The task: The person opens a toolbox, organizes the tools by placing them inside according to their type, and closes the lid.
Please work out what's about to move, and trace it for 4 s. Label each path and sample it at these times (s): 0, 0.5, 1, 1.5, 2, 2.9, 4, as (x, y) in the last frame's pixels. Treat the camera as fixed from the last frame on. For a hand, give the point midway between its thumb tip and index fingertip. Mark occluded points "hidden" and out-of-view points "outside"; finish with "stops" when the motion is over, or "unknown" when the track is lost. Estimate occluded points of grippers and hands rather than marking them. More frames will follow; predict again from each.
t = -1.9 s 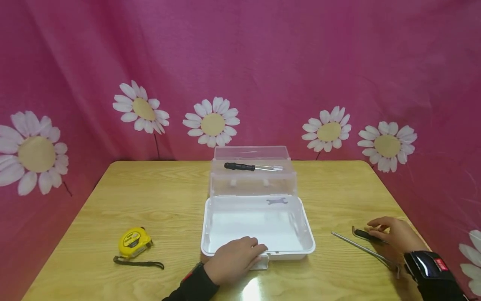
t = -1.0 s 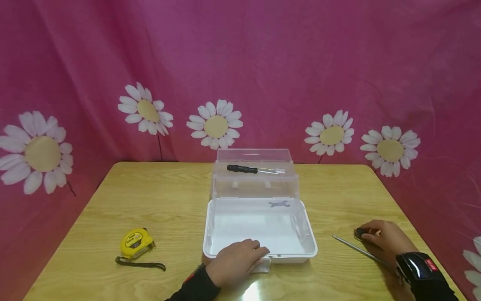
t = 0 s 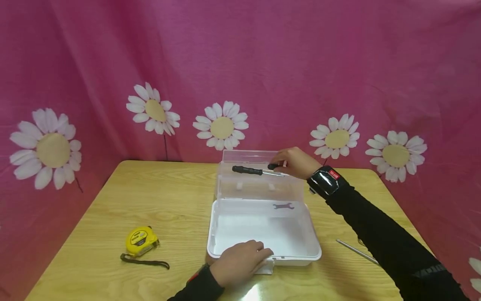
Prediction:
small black screwdriver: (274, 166) (269, 173) (269, 177) (275, 177) stops
small black screwdriver with thin shaft: (388, 234) (388, 234) (388, 234) (388, 234) (388, 234) (383, 233) (247, 169)
right hand: (274, 169) (269, 173) (270, 175) (293, 172) (366, 201) (380, 232) (254, 170)

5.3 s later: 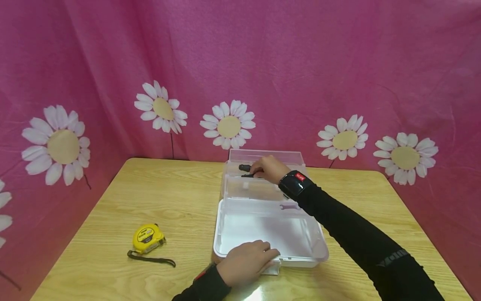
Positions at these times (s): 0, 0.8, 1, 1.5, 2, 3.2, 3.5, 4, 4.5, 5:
small dark hex key: (377, 249) (377, 249) (377, 249) (377, 249) (371, 246) (335, 170) (285, 151) (264, 162) (262, 163) (263, 166)
right hand: (254, 175) (281, 174) (304, 179) (362, 215) (370, 246) (335, 174) (291, 154) (267, 163) (267, 163) (269, 160)

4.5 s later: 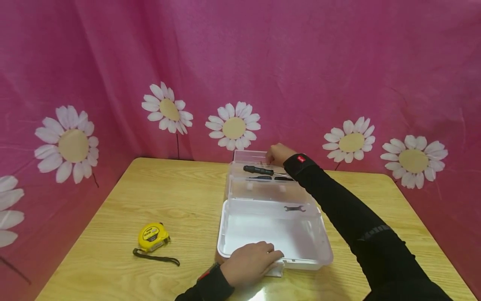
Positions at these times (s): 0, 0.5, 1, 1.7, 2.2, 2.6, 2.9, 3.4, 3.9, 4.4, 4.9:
long silver hex key: (382, 261) (382, 261) (382, 261) (382, 261) (372, 260) (372, 258) (367, 241) (350, 184) (304, 152) (274, 145) (265, 160)
right hand: (271, 164) (273, 161) (314, 175) (356, 241) (368, 260) (371, 257) (366, 241) (350, 187) (308, 154) (279, 147) (271, 159)

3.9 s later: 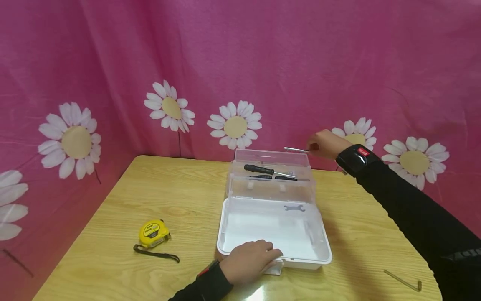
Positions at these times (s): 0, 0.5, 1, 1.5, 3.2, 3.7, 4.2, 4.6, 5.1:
long silver hex key: (304, 151) (275, 144) (266, 159) (267, 160) (274, 161) stops
medium dark hex key: (404, 282) (404, 282) hidden hidden hidden hidden (388, 269) (366, 231) (343, 183)
right hand: (309, 153) (280, 146) (272, 158) (274, 161) (368, 255) unknown

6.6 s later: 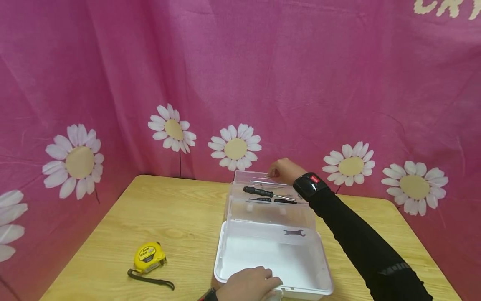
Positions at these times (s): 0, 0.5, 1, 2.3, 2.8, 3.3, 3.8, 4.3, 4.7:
medium dark hex key: (269, 176) hidden hidden (267, 165) (267, 177) (267, 181) hidden hidden hidden
left hand: (280, 288) (280, 287) (280, 288) (280, 286) (279, 286) (280, 286) (280, 284) (281, 283) (240, 248)
right hand: (271, 179) (255, 177) (254, 176) (268, 168) (272, 177) (269, 179) (278, 189) (294, 248) (310, 269)

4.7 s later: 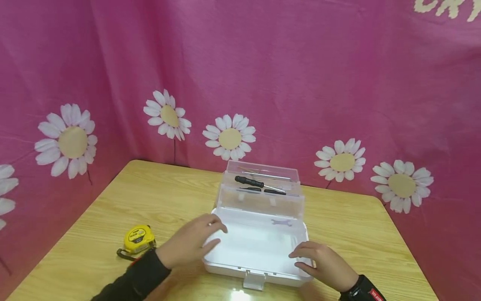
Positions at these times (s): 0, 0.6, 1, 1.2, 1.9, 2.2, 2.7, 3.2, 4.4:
yellow tape measure: (139, 239) (139, 239) (144, 238) (145, 237) (144, 238) (146, 240) (163, 203) (215, 151) (273, 227)
left hand: (227, 233) (166, 223) (158, 237) (157, 236) (157, 236) (160, 237) (179, 205) (226, 158) (281, 227)
right hand: (293, 257) (292, 261) (294, 276) (294, 276) (296, 231) stops

